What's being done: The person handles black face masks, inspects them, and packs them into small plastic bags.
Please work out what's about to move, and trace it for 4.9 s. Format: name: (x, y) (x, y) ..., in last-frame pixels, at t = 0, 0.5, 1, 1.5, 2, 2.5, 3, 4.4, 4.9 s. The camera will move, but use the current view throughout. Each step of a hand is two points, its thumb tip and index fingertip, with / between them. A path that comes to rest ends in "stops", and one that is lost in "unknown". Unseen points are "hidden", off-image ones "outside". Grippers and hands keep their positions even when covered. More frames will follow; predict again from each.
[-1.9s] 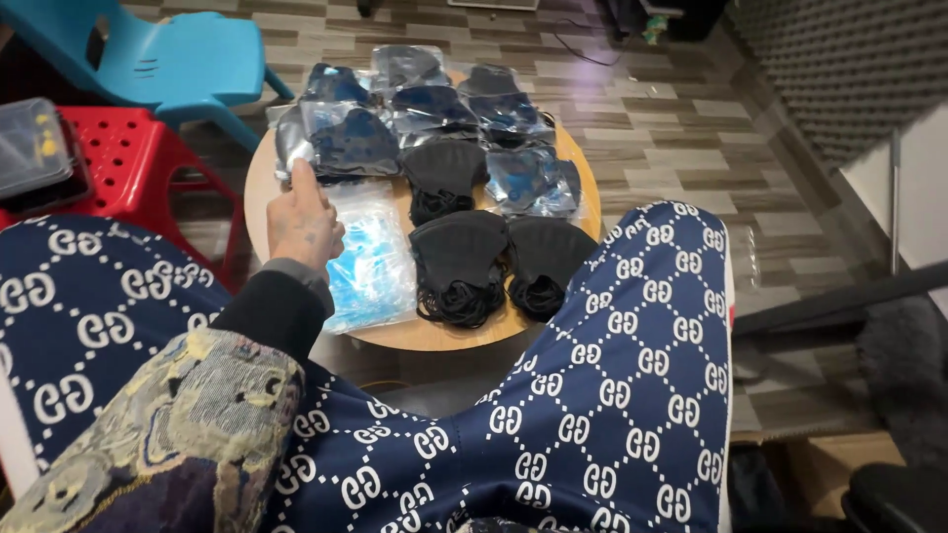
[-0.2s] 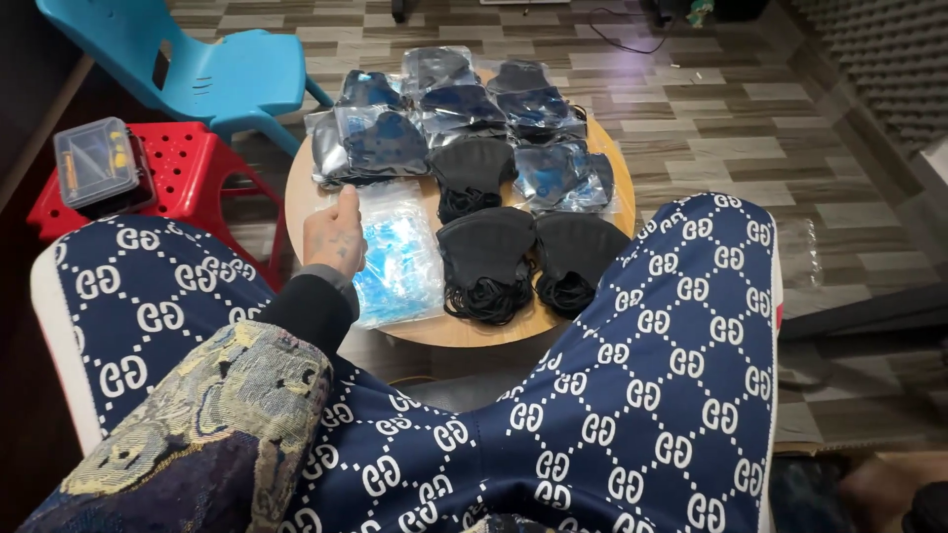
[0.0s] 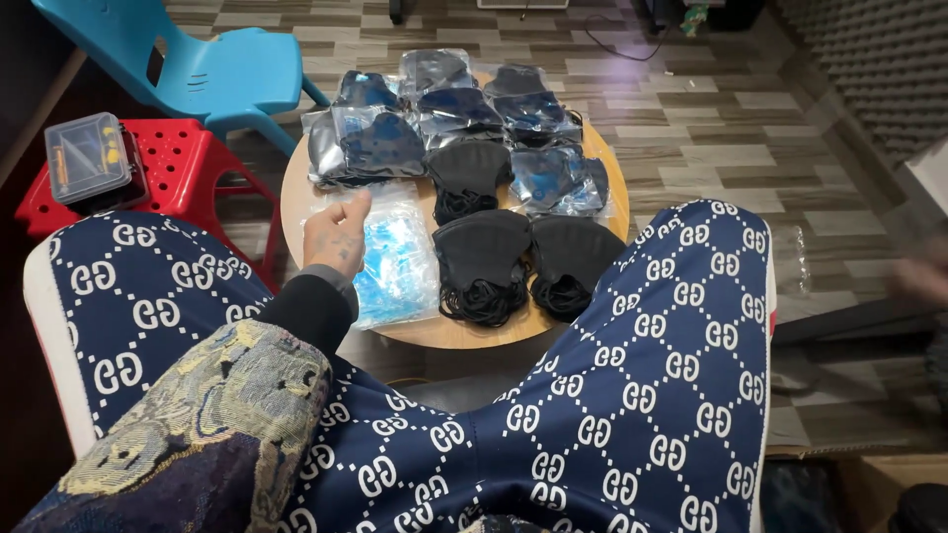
bunch of black face masks: (481, 249) (481, 249) (481, 249) (481, 249) (481, 249) (481, 249) (478, 248) (419, 250) (404, 242)
left hand: (363, 190)/(352, 235) (381, 211)/(371, 237) (388, 212)/(380, 243) (391, 213)/(384, 245) (390, 213)/(383, 246) (402, 227)/(392, 255) (406, 230)/(396, 258) (421, 241)/(414, 251) (399, 231)/(390, 248)
right hand: (826, 140)/(786, 148) (519, 205)/(512, 190) (507, 246)/(509, 215) (511, 251)/(514, 219) (518, 242)/(524, 214) (504, 258)/(510, 220) (513, 232)/(519, 218) (498, 248)/(506, 219) (532, 205)/(528, 199)

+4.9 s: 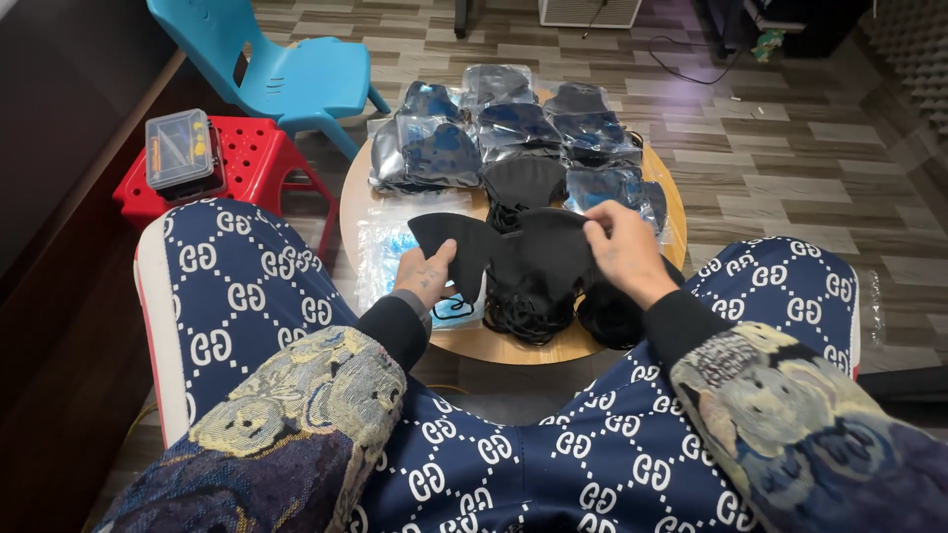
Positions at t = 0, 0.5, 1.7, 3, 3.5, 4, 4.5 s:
bunch of black face masks: (458, 250) (495, 270) (513, 271) (482, 274) (459, 267) (501, 272) (509, 275)
black face mask: (545, 250) (508, 267) hidden hidden hidden hidden hidden
black face mask: hidden hidden hidden (535, 258) (553, 251) (511, 271) hidden
left hand: (455, 239)/(442, 255) (497, 249)/(483, 259) (474, 216)/(496, 221) (472, 247)/(462, 266) (439, 241)/(434, 260) (504, 237)/(497, 263) (488, 231)/(485, 262)
right hand: (588, 225)/(584, 220) (528, 261)/(530, 250) (529, 243)/(521, 264) (551, 273)/(561, 238) (596, 227)/(591, 221) (528, 263)/(538, 261) (529, 261)/(540, 255)

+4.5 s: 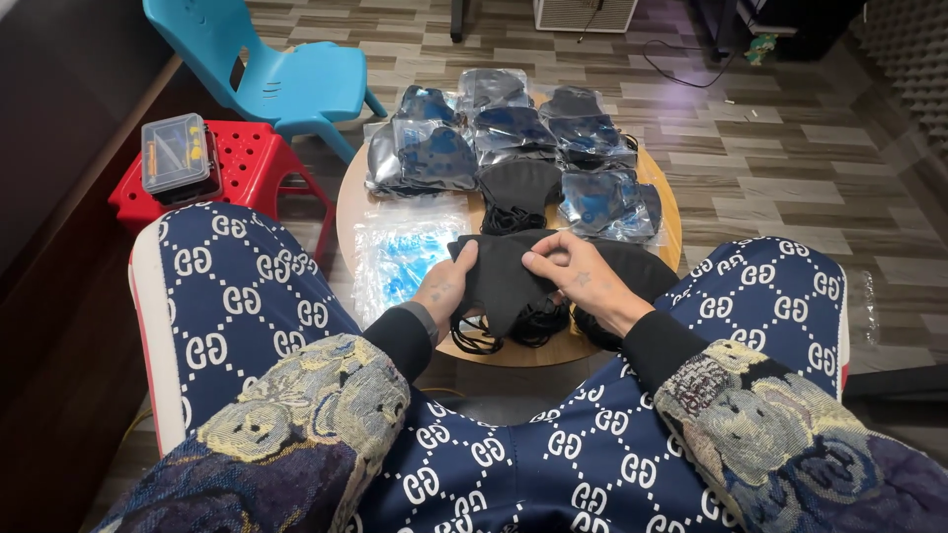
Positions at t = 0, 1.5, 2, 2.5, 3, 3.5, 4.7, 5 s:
bunch of black face masks: (504, 277) (507, 277) (473, 273) (476, 274) (453, 267) (493, 275) (509, 273) (510, 273)
black face mask: hidden hidden (527, 257) (527, 257) (559, 247) (503, 274) hidden hidden
left hand: (483, 234)/(481, 264) (507, 245)/(499, 265) (462, 248)/(450, 264) (462, 252)/(450, 267) (434, 246)/(427, 261) (495, 251)/(491, 260) (468, 218)/(484, 219) (503, 223)/(504, 244)
right hand: (524, 262)/(535, 257) (520, 247)/(515, 264) (541, 269)/(545, 242) (547, 265)/(557, 240) (595, 225)/(590, 230) (522, 265)/(533, 263) (525, 248)/(514, 269) (523, 243)/(519, 261)

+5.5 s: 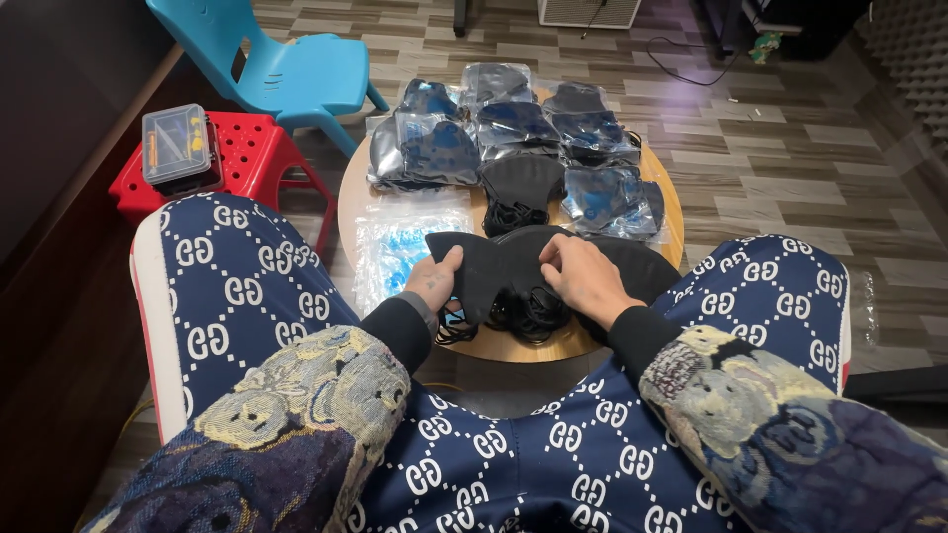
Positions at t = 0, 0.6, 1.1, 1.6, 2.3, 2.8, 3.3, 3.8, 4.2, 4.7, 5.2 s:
bunch of black face masks: (476, 269) (477, 270) (474, 268) (457, 262) (501, 272) (506, 273) (510, 269) (497, 271) (474, 263) stops
black face mask: (527, 255) (527, 255) (534, 253) (552, 261) (509, 270) hidden hidden hidden hidden hidden hidden
left hand: (465, 246)/(456, 261) (467, 242)/(458, 257) (465, 244)/(454, 259) (443, 238)/(435, 253) (481, 221)/(494, 256) (488, 228)/(494, 255) (465, 206)/(484, 212) (492, 239)/(482, 259) (460, 238)/(452, 254) stops
right hand: (547, 270)/(545, 262) (545, 281)/(559, 232) (553, 247)/(564, 235) (589, 229)/(582, 234) (527, 260)/(538, 260) (526, 247)/(523, 267) (530, 241)/(515, 260) (523, 240)/(524, 252) (543, 270)/(546, 239) (543, 276)/(556, 231) (544, 269)/(559, 214)

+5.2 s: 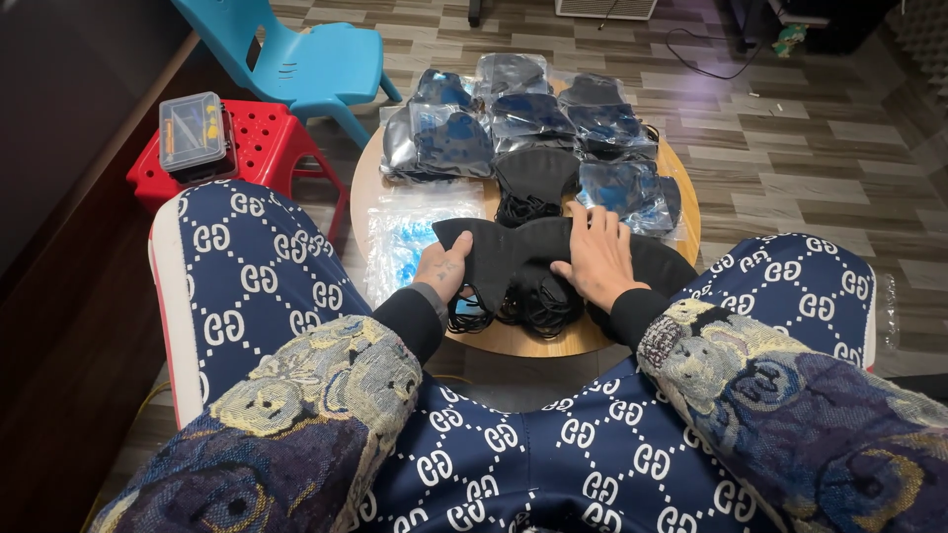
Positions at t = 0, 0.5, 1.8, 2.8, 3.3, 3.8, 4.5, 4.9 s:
bunch of black face masks: (484, 258) (484, 258) (520, 263) (520, 256) (501, 260) (489, 256) (485, 256) (495, 257)
black face mask: (545, 247) (544, 243) (526, 262) hidden hidden hidden hidden hidden
left hand: (472, 230)/(460, 249) (471, 231)/(460, 249) (505, 215)/(499, 245) (475, 193)/(506, 196) (489, 233)/(483, 250) (478, 233)/(472, 246) (472, 232)/(461, 245) (484, 234)/(477, 247)
right hand: (557, 264)/(573, 209) (566, 244)/(570, 227) (544, 235)/(549, 245) (545, 228)/(533, 252) (546, 229)/(551, 242) (561, 268)/(572, 229) (584, 224)/(583, 220) (560, 235)/(551, 234)

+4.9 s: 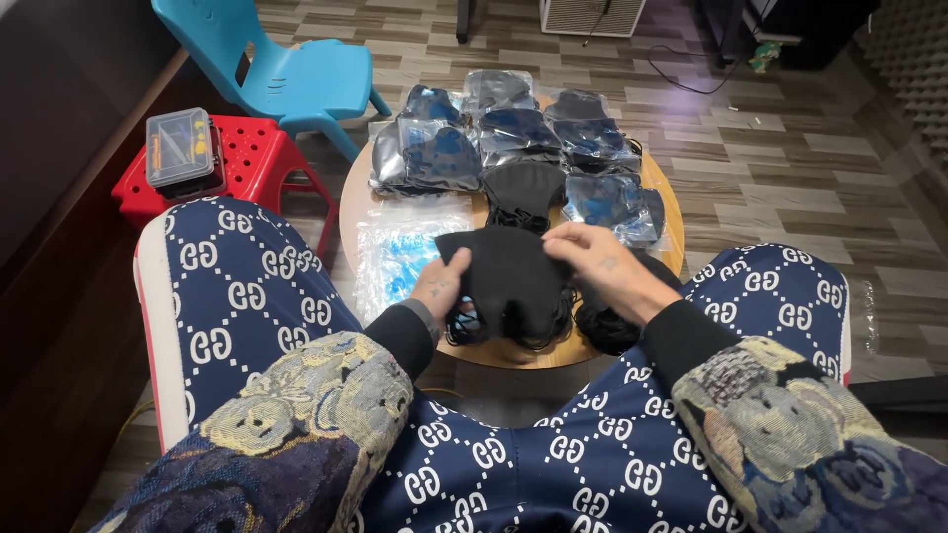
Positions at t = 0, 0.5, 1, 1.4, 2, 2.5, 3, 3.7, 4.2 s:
bunch of black face masks: (483, 269) (506, 279) (510, 277) (511, 269) (513, 271) (486, 273) (483, 273) (479, 270) (469, 268)
left hand: (471, 247)/(465, 260) (497, 249)/(496, 268) (487, 238)/(487, 261) (463, 210)/(484, 205) (473, 212)/(500, 218) (476, 256)/(469, 274) (474, 253)/(465, 272) (470, 251)/(459, 270) (461, 247)/(451, 262)
right hand: (545, 247)/(537, 246) (533, 262)/(541, 264) (534, 247)/(537, 254) (538, 241)/(528, 263) (535, 238)/(526, 260) (546, 251)/(545, 259) (546, 279)/(553, 243) (553, 247)/(559, 236) (565, 237)/(553, 236)

